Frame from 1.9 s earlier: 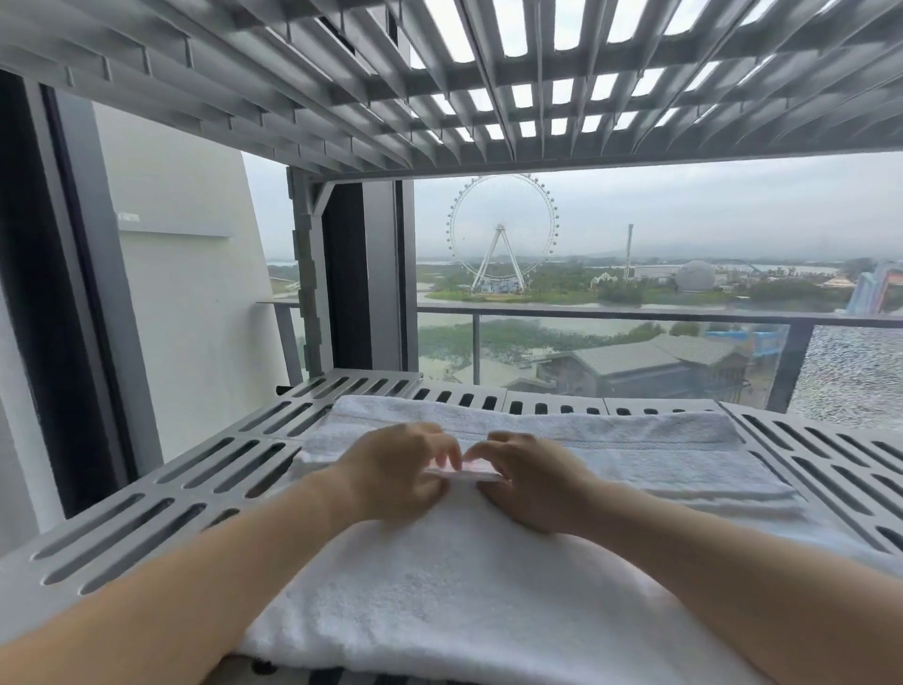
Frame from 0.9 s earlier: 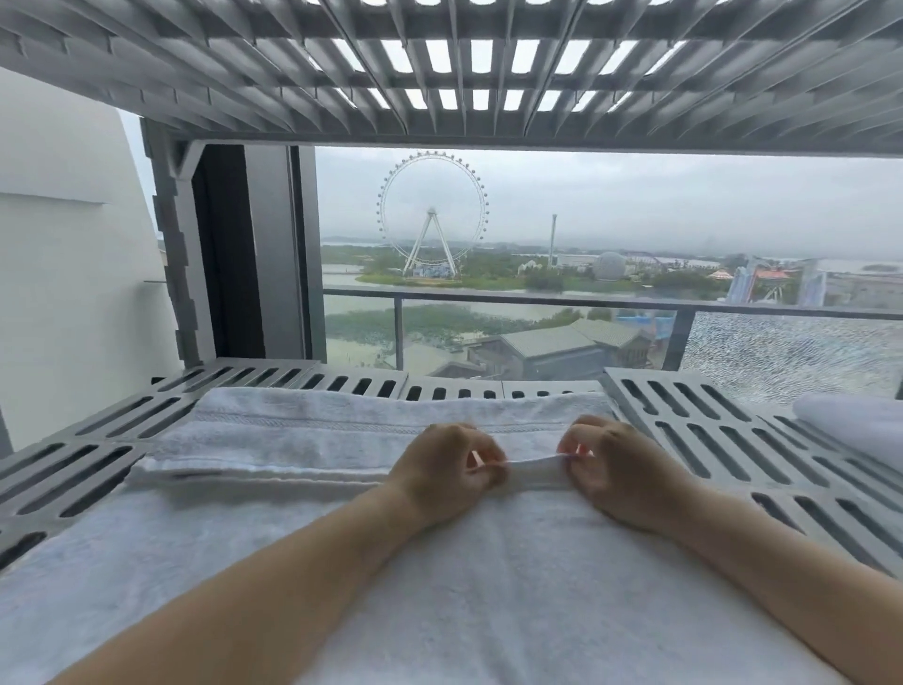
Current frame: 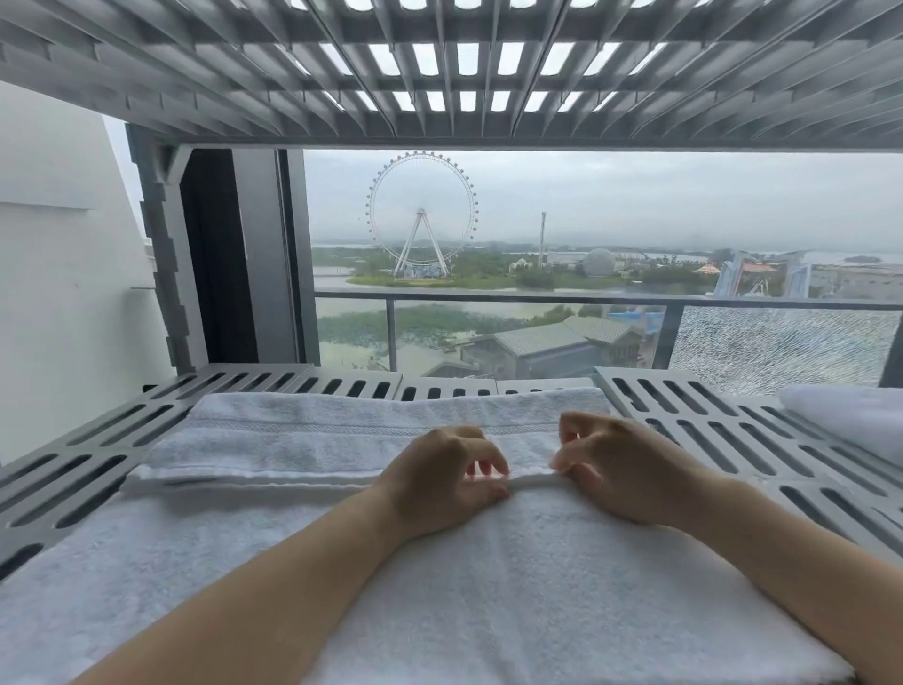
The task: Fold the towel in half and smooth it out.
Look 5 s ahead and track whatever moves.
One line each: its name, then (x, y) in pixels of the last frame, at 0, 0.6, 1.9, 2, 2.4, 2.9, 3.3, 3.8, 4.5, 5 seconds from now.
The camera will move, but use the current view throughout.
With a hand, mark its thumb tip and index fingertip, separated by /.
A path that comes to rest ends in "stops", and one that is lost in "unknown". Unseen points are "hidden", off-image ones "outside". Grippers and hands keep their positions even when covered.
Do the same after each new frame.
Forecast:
white towel: (416, 548) (434, 545) (422, 550) (425, 549) (419, 537) (401, 533) (403, 532) (409, 519) (429, 526) (411, 530)
left hand: (511, 485)/(510, 470) (513, 464)/(512, 461) (487, 468)/(483, 455) (488, 468)/(484, 450) (407, 468)/(403, 453) (336, 440)/(344, 437) (283, 475)/(311, 478) (409, 443)/(407, 415) (503, 444)/(496, 414) (437, 446)/(437, 416)
right hand: (562, 466)/(550, 473) (572, 462)/(558, 466) (565, 461)/(558, 463) (566, 458)/(559, 465) (501, 470)/(502, 449) (448, 460)/(455, 455) (456, 483)/(462, 475) (432, 441)/(430, 416) (508, 424)/(505, 408) (468, 431)/(473, 412)

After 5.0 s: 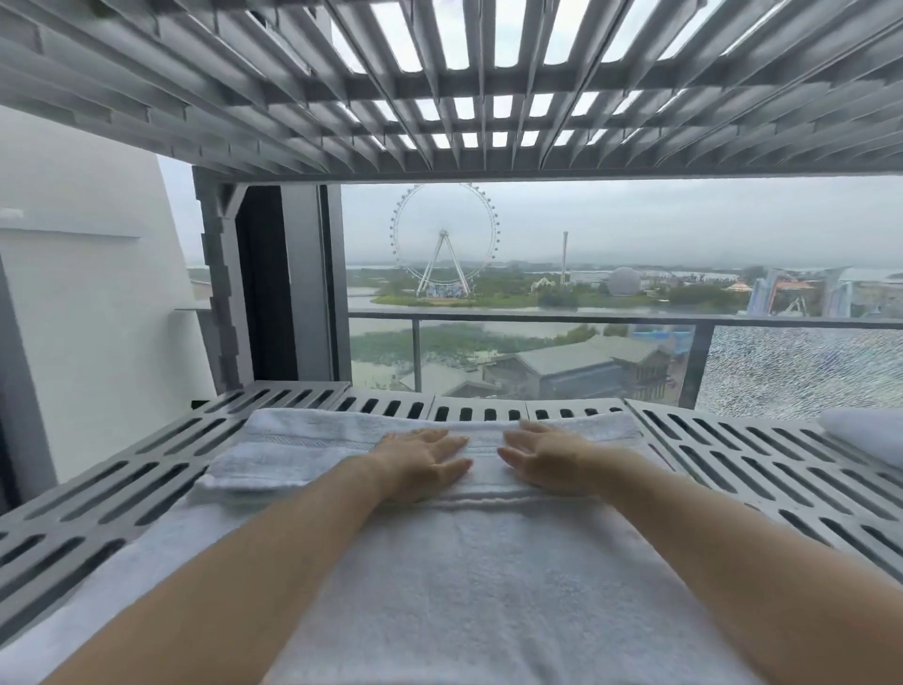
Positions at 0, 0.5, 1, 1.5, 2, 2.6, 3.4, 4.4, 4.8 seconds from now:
white towel: (444, 544) (439, 536) (432, 547) (436, 550) (434, 555) (370, 581) (440, 483) (436, 525) (444, 514)
left hand: (468, 461)/(467, 433) (374, 457)/(368, 428) (381, 498)/(382, 475) (371, 486)/(360, 489) (371, 513)/(364, 501) outside/(347, 640) (308, 430)/(317, 442) (374, 470)/(349, 491) (360, 434)/(335, 451)
right hand: (498, 448)/(502, 430) (476, 467)/(478, 436) (470, 501)/(474, 477) (494, 494)/(497, 494) (474, 504)/(485, 499) outside/(451, 637) (545, 431)/(524, 434) (512, 466)/(519, 461) (521, 429)/(553, 442)

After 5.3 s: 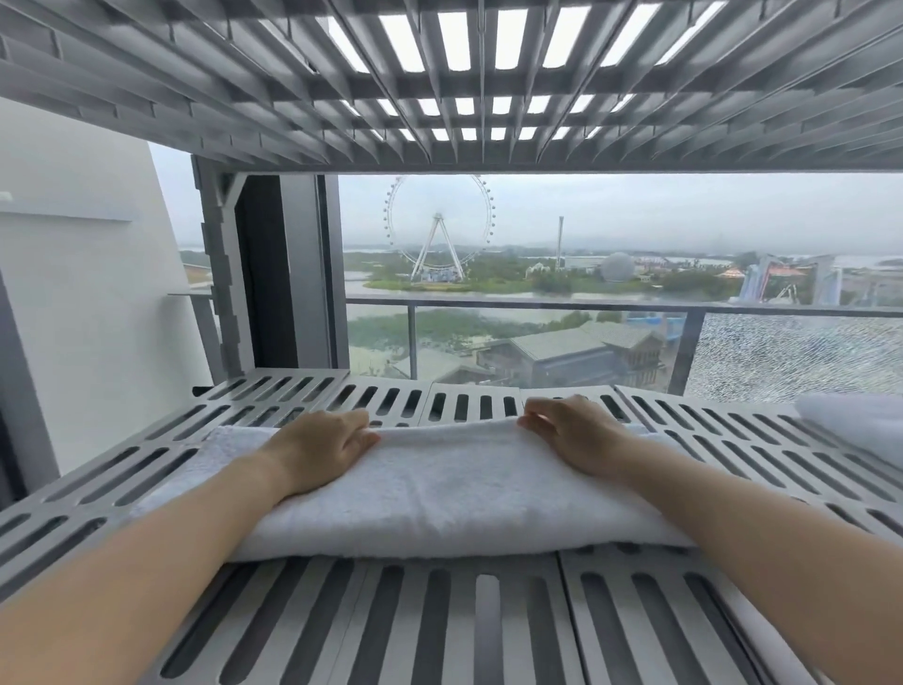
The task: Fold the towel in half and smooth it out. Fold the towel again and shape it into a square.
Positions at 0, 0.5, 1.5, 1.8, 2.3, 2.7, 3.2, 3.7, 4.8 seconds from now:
white towel: (444, 487) (442, 500) (461, 498) (434, 498) (436, 497) (421, 486) (422, 476) (360, 496) (294, 516)
left hand: (374, 435)/(352, 446) (436, 439)/(416, 450) (481, 440)/(462, 443) (421, 464)/(401, 453) (416, 495)/(429, 474) (346, 505)/(361, 465) (192, 497)/(242, 470) (166, 495)/(200, 433) (145, 585)/(128, 584)
right hand: (521, 415)/(535, 432) (517, 450)/(532, 447) (544, 419)/(573, 435) (472, 454)/(501, 446) (434, 505)/(427, 483) (459, 491)/(435, 461) (311, 481)/(304, 457) (272, 482)/(260, 443) (292, 467)/(292, 469)

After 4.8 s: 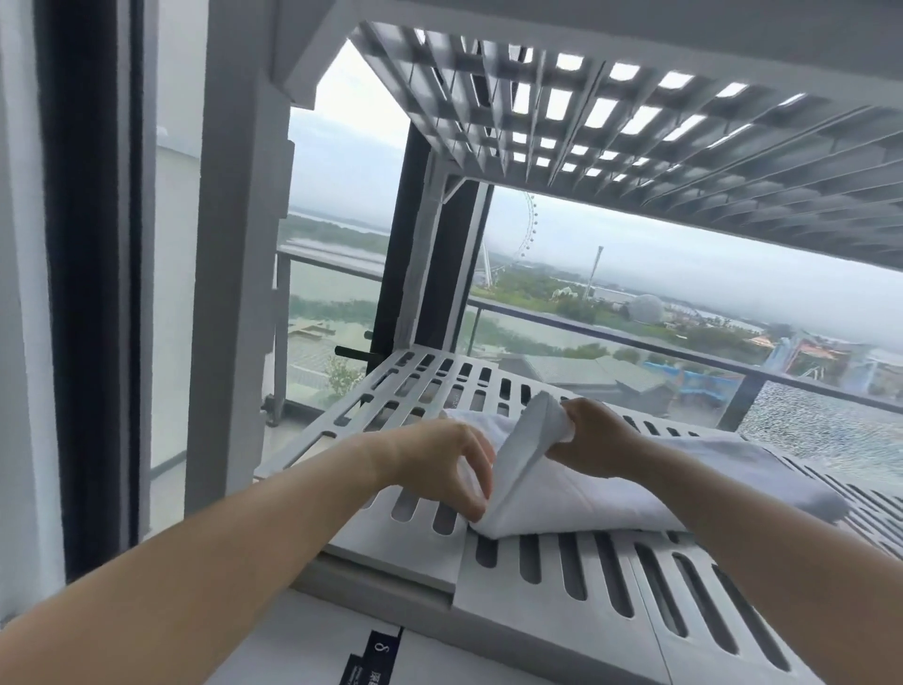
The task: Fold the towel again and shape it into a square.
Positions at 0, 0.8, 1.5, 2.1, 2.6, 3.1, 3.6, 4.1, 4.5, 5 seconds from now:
white towel: (614, 487) (637, 485) (617, 477) (660, 513) (657, 513) (637, 508) (630, 500) (623, 497) (652, 500) (673, 502)
left hand: (487, 511)/(492, 507) (570, 436)/(540, 419) (584, 439)/(558, 446) (647, 480)/(608, 462) (690, 460)/(663, 462) (662, 459)/(600, 460) (606, 454)/(552, 455) (565, 424)/(563, 408) (580, 481)/(572, 449) (521, 477)/(526, 452)
right hand: (546, 445)/(563, 447) (569, 446)/(563, 427) (653, 452)/(651, 448) (691, 475)/(707, 475) (704, 445)/(695, 438) (694, 451)/(695, 461) (689, 450)/(691, 466) (671, 439)/(665, 439) (640, 498)/(601, 470) (612, 522)/(579, 475)

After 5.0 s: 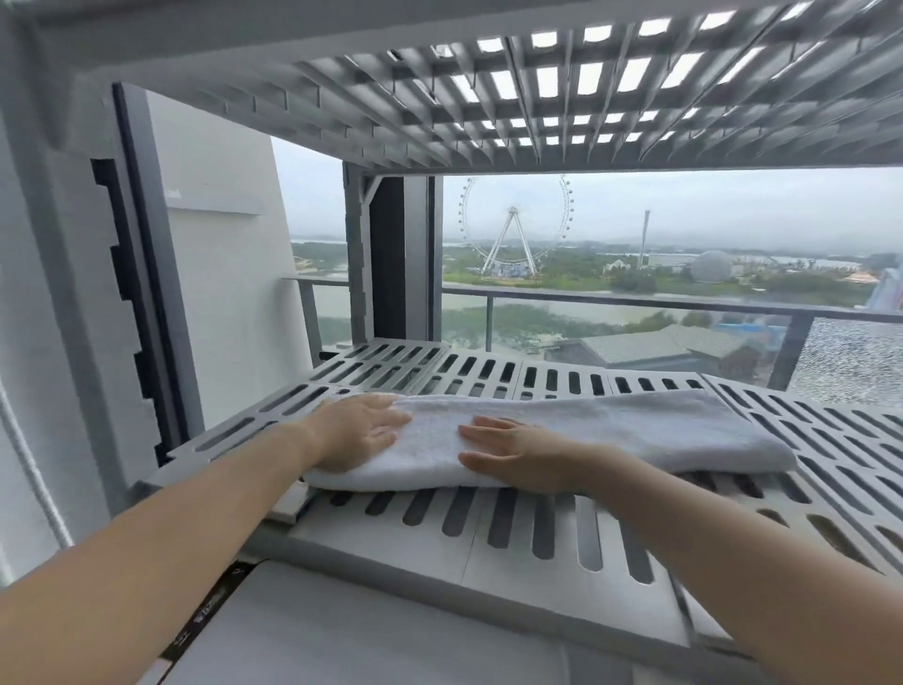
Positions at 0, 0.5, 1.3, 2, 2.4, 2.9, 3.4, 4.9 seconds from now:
white towel: (543, 438) (540, 437) (569, 441) (635, 444) (669, 426) (640, 424) (650, 426) (658, 435)
left hand: (397, 432)/(414, 412) (352, 476)/(376, 446) (510, 351)/(532, 363) (667, 405)/(645, 398) (634, 418)/(636, 378) (559, 415)/(577, 379) (566, 430)/(587, 388) (648, 416)/(600, 386)
right hand: (458, 458)/(456, 425) (379, 440)/(399, 459) (582, 438)/(569, 420) (676, 430)/(652, 412) (722, 396)/(729, 384) (716, 413)/(668, 399) (724, 438)/(719, 446) (667, 395)/(674, 376)

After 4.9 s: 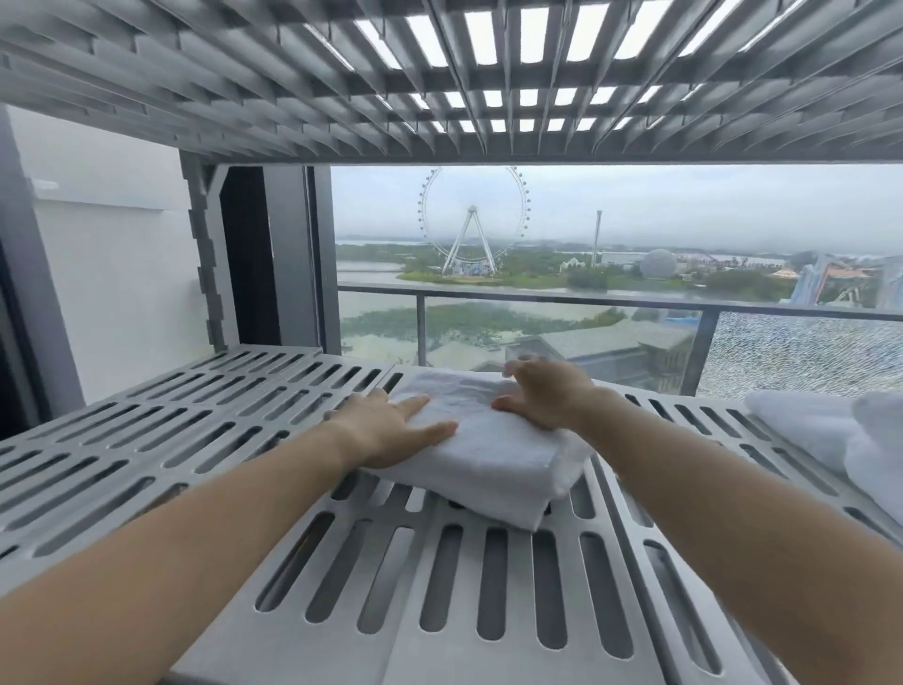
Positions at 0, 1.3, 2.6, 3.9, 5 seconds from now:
white towel: (480, 445) (431, 438) (468, 436) (443, 414) (442, 435)
left hand: (454, 427)/(429, 393) (350, 458)/(364, 399) (412, 471)/(461, 416) (487, 488)/(491, 422) (356, 448)/(402, 416)
right hand: (491, 401)/(509, 380) (528, 429)/(502, 431) (508, 457)/(472, 428) (494, 408)/(487, 403) (477, 432)/(482, 422)

